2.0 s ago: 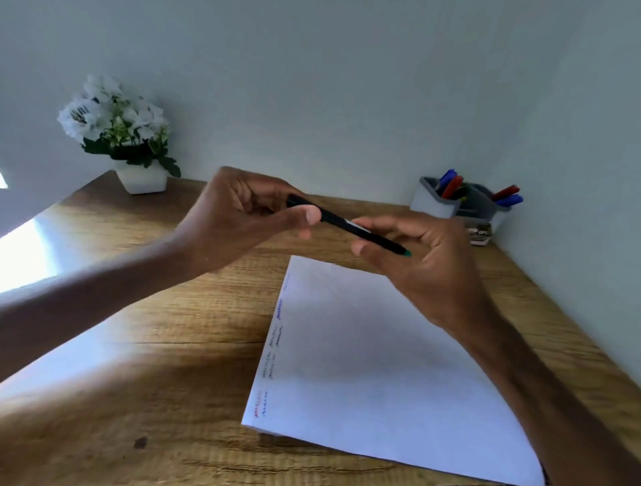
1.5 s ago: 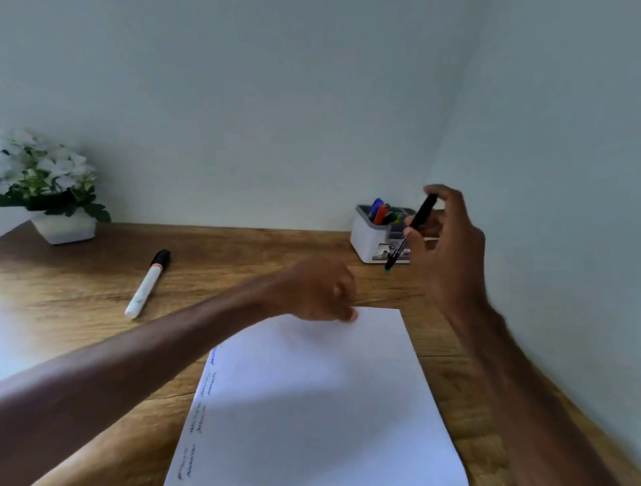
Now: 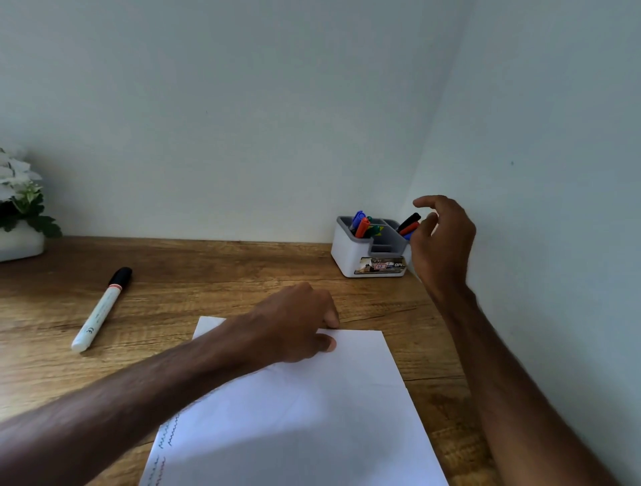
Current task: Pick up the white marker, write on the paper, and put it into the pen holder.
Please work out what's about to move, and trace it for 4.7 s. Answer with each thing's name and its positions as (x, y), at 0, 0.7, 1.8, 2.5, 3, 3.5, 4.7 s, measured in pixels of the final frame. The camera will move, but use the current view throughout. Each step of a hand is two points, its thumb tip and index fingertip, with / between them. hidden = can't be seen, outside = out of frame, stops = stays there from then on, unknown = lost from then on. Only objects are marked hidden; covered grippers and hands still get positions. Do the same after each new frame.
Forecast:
white marker: (101, 310) hidden (192, 281) (242, 307) (253, 323) (250, 331) (262, 268)
black marker cap: (121, 277) hidden (186, 233) (205, 305) (224, 316) (225, 322) (192, 291)
left hand: (336, 337)/(343, 319) (183, 285)/(194, 273) (180, 266)/(193, 250) (203, 313)/(211, 269) (206, 323)/(215, 305) (201, 336)/(213, 313) (198, 330)/(192, 312)
right hand: (434, 218)/(421, 201) (268, 291)/(248, 304) (182, 310)/(191, 280) (217, 314)/(217, 309) (208, 327)/(219, 323) (200, 331)/(203, 322) (229, 300)/(218, 280)

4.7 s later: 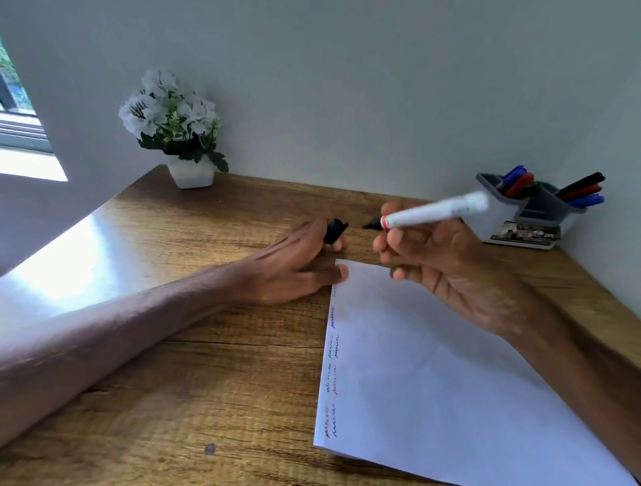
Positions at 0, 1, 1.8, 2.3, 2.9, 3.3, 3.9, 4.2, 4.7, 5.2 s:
white marker: (429, 212) (401, 288) (393, 291) (391, 288) (392, 283) (391, 279) (427, 253) (435, 245) (436, 234) (419, 243)
black marker cap: (335, 230) (335, 236) (334, 237) (335, 238) (335, 238) (336, 237) (335, 238) (336, 232) (348, 238) (353, 245)
left hand: (347, 266)/(339, 249) (342, 271)/(339, 251) (342, 271)/(338, 253) (342, 272)/(336, 255) (343, 270)/(337, 253) (343, 268)/(338, 251) (344, 271)/(336, 254) (341, 241)/(329, 254) (348, 243)/(360, 232) (353, 251)/(361, 236)
right hand: (395, 239)/(381, 220) (358, 321)/(355, 317) (349, 324)/(348, 321) (347, 317)/(347, 315) (350, 308)/(350, 311) (348, 302)/(349, 307) (381, 263)/(376, 257) (412, 239)/(389, 236) (415, 233)/(410, 226) (401, 244)/(398, 237)

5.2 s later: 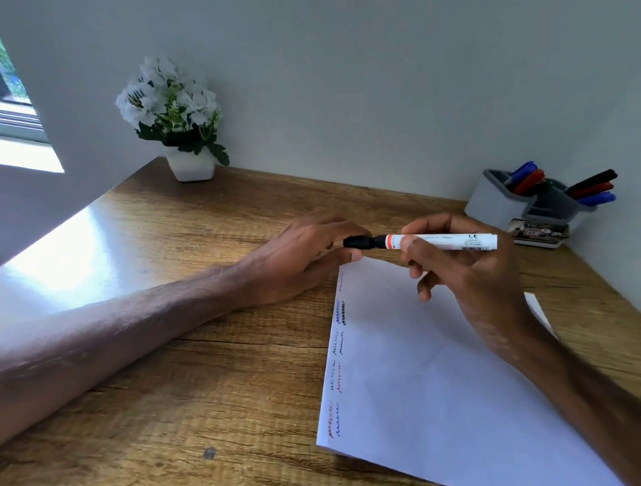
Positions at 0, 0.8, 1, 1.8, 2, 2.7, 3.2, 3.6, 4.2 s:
white marker: (429, 241) (436, 238) (433, 228) (607, 176) outside (545, 164) stops
black marker cap: (359, 243) (376, 243) (377, 227) outside outside (556, 154) stops
left hand: (358, 248)/(367, 233) (383, 241)/(378, 271) (385, 228)/(390, 243) (504, 295)/(495, 278) (502, 305)/(499, 288) (500, 304)/(499, 286) (498, 306)/(497, 287) (498, 306)/(497, 287) (492, 309)/(494, 293)
right hand: (409, 242)/(406, 234) (419, 241)/(413, 233) (420, 234)/(416, 220) (598, 171)/outside outside (563, 155)/(555, 143) (576, 161)/(573, 136) (619, 149)/(613, 130) (544, 254)/(523, 254)

